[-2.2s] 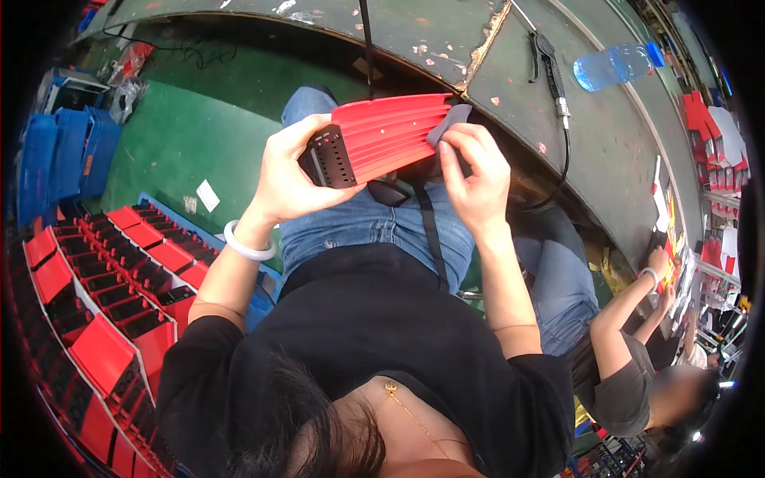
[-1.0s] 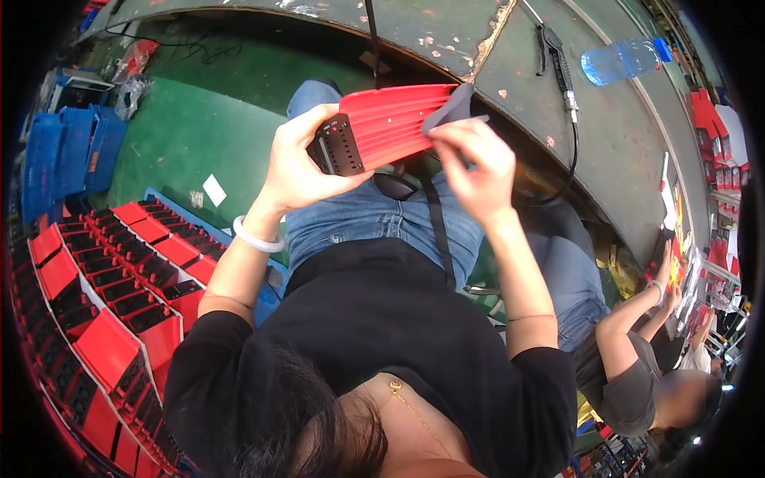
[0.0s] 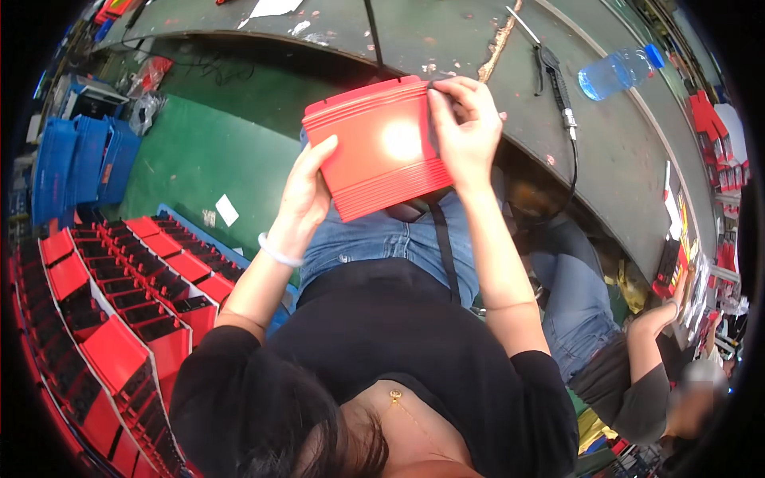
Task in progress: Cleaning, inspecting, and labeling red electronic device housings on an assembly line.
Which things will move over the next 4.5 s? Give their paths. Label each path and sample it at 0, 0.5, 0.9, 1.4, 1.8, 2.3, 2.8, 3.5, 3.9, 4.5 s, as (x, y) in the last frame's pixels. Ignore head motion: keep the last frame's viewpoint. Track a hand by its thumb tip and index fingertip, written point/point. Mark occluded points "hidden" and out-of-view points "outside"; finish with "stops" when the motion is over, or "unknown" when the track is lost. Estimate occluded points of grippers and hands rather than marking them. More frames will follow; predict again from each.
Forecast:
red inverter housing: (380, 146) (366, 152) (373, 140) (344, 136) (324, 126) (332, 108) (313, 105) (342, 105) (339, 100) (318, 74)
grey cleaning cloth: (435, 105) (374, 102) (295, 166) (402, 99) (406, 161) (425, 113) (403, 165) (433, 108) (424, 120) (378, 142)
left hand: (326, 138)/(337, 125) (321, 142)/(335, 130) (277, 147)/(320, 134) (267, 133)/(303, 117) (254, 141)/(290, 122) (255, 140)/(289, 111) (238, 147)/(269, 112) (263, 149)/(298, 113) (264, 134)/(297, 112) (247, 119)/(278, 87)
right hand: (436, 98)/(443, 85) (376, 121)/(371, 107) (311, 203)/(307, 190) (409, 138)/(393, 126) (416, 152)/(422, 137) (429, 83)/(433, 74) (420, 138)/(413, 131) (446, 74)/(450, 71) (429, 102)/(441, 97) (361, 146)/(383, 131)

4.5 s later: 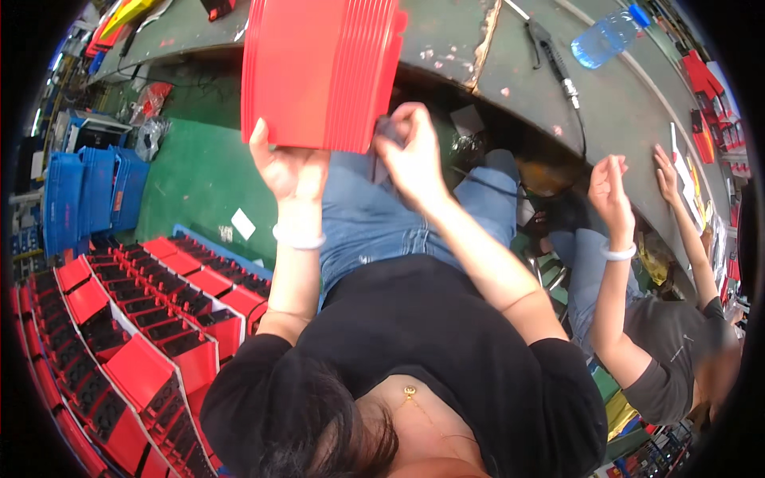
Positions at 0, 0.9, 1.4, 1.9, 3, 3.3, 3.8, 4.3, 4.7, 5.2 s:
red inverter housing: (320, 72) (318, 83) (317, 88) (333, 73) (340, 87) (343, 88) (341, 85) (347, 72) (344, 67) (348, 60)
grey cleaning cloth: (387, 134) outside hidden hidden (394, 61) (406, 50) (434, 92) (407, 72) (427, 159) (396, 94)
red inverter housing: hidden outside (602, 66) (663, 165) (670, 197) stops
right hand: (372, 139)/(391, 122) outside (656, 74)/(644, 60) (688, 186)/(693, 177) (403, 58)/(401, 44) (412, 45)/(408, 32) (466, 76)/(470, 64) (425, 78)/(417, 59) (453, 124)/(445, 116) (416, 83)/(417, 66)

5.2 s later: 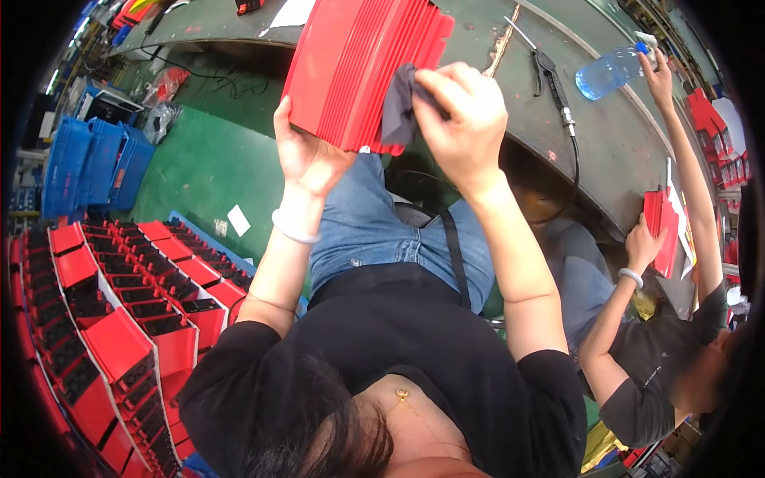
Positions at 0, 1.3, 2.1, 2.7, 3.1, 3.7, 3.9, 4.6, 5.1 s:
red inverter housing: (362, 69) (343, 87) (270, 138) (271, 171) (280, 177) (310, 176) (318, 183) (322, 185) (333, 194)
grey cleaning cloth: (403, 104) (552, 79) (420, 178) (402, 203) (414, 228) (456, 222) (457, 221) (457, 221) (570, 106)
black air blow gun: (547, 74) (547, 66) (402, 155) (384, 185) (397, 214) (439, 211) (438, 209) (435, 203) (568, 68)
left hand: (282, 97)/(331, 77) (268, 122)/(311, 96) (227, 174)/(249, 156) (229, 198)/(250, 184) (246, 198)/(258, 183) (311, 213)/(288, 179) (315, 219)/(295, 181) (321, 224)/(309, 182) (341, 236)/(346, 204)
right hand: (422, 96)/(424, 80) (553, 84)/(572, 86) (423, 196)/(414, 168) (410, 200)/(399, 175) (421, 227)/(412, 201) (466, 230)/(452, 204) (465, 235)/(450, 210) (460, 222)/(453, 195) (565, 97)/(560, 97)

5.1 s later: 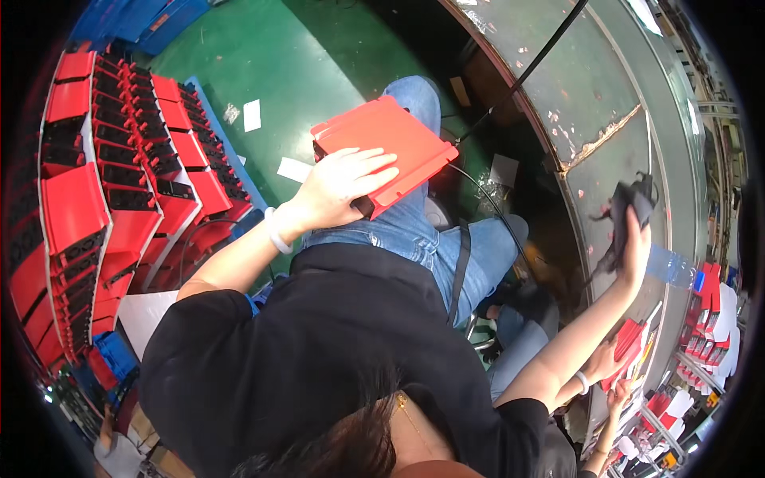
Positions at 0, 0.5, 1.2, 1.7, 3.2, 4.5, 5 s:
red inverter housing: (385, 153) (383, 142) (403, 96) (423, 98) (444, 98) (439, 98) (436, 98)
grey cleaning cloth: (625, 215) (506, 149) (529, 133) (537, 115) (519, 148) (513, 154) (508, 153)
black air blow gun: (646, 188) (623, 186) stops
left hand: (366, 197)/(394, 171) (361, 179)/(380, 139) (328, 79)/(364, 78) (346, 74)/(386, 76) (359, 69)/(404, 67) (352, 67)/(390, 63) (352, 66)/(385, 60)
right hand: (627, 207)/(620, 201) (512, 160)/(509, 153) (534, 124)/(543, 124) (525, 114)/(535, 116) (509, 131)/(538, 113) (505, 142)/(522, 123) (503, 145)/(519, 125)

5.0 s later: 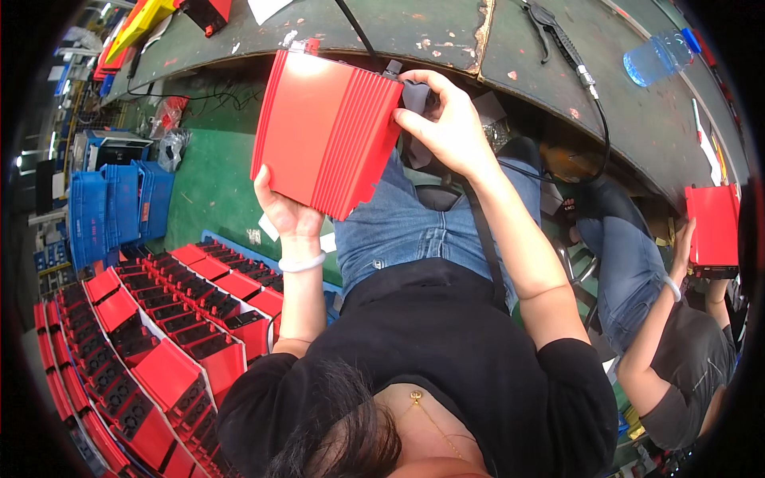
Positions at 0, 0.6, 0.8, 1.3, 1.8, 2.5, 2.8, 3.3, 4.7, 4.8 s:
red inverter housing: (326, 131) (324, 128) (327, 125) (330, 110) (325, 107) (334, 102) (336, 94) (358, 107) (469, 121) (485, 134)
grey cleaning cloth: (415, 114) (458, 92) (408, 59) (427, 69) (371, 153) (358, 57) (352, 85) (440, 33) hidden hidden
left hand: (259, 166)/(282, 136) (259, 168)/(288, 139) (261, 166)/(292, 136) (257, 154)/(286, 125) (257, 142)/(284, 119) (267, 140)/(302, 112) (273, 134)/(307, 109) (284, 137)/(319, 114) (376, 229)/(395, 135) (385, 221)/(397, 116)
right hand: (401, 113)/(403, 83) (448, 85)/(451, 72) (405, 62)/(407, 47) (414, 63)/(414, 51) (384, 175)/(384, 172) (378, 74)/(372, 63) (363, 84)/(354, 77) (455, 34)/(449, 26) (529, 154)/(509, 110) (533, 176)/(528, 115)

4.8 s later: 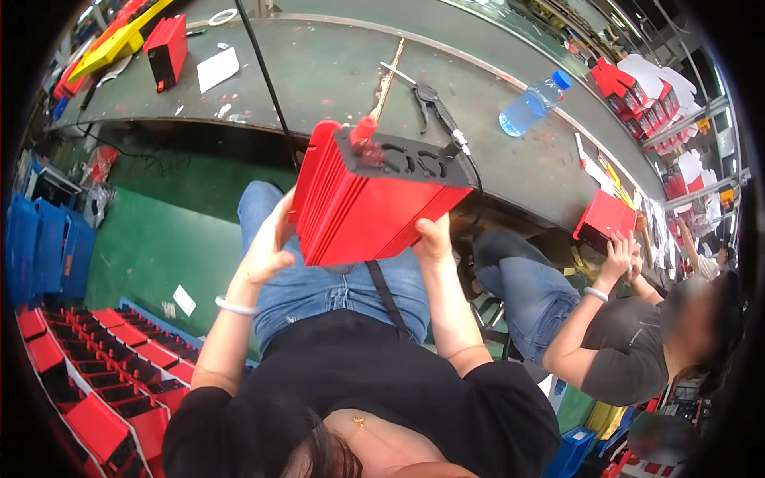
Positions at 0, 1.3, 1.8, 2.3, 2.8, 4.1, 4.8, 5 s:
red inverter housing: (373, 194) (351, 157) (358, 144) (360, 147) (354, 135) stops
grey cleaning cloth: hidden (407, 225) (410, 209) (430, 162) (421, 160) (425, 129) (411, 136) (420, 131)
left hand: (294, 262)/(303, 184) (294, 142)/(341, 148) (299, 131)/(344, 131) (299, 135)/(346, 135) (308, 139)/(343, 128) (298, 130)/(344, 128) (294, 132)/(337, 130) (295, 133)/(335, 132)
right hand: (414, 222)/(411, 176) (420, 190)/(389, 182) (416, 188)/(406, 168) (424, 166)/(437, 149) (425, 170)/(430, 145) (423, 139)/(429, 119) (420, 154)/(416, 133) (428, 150)/(423, 130)

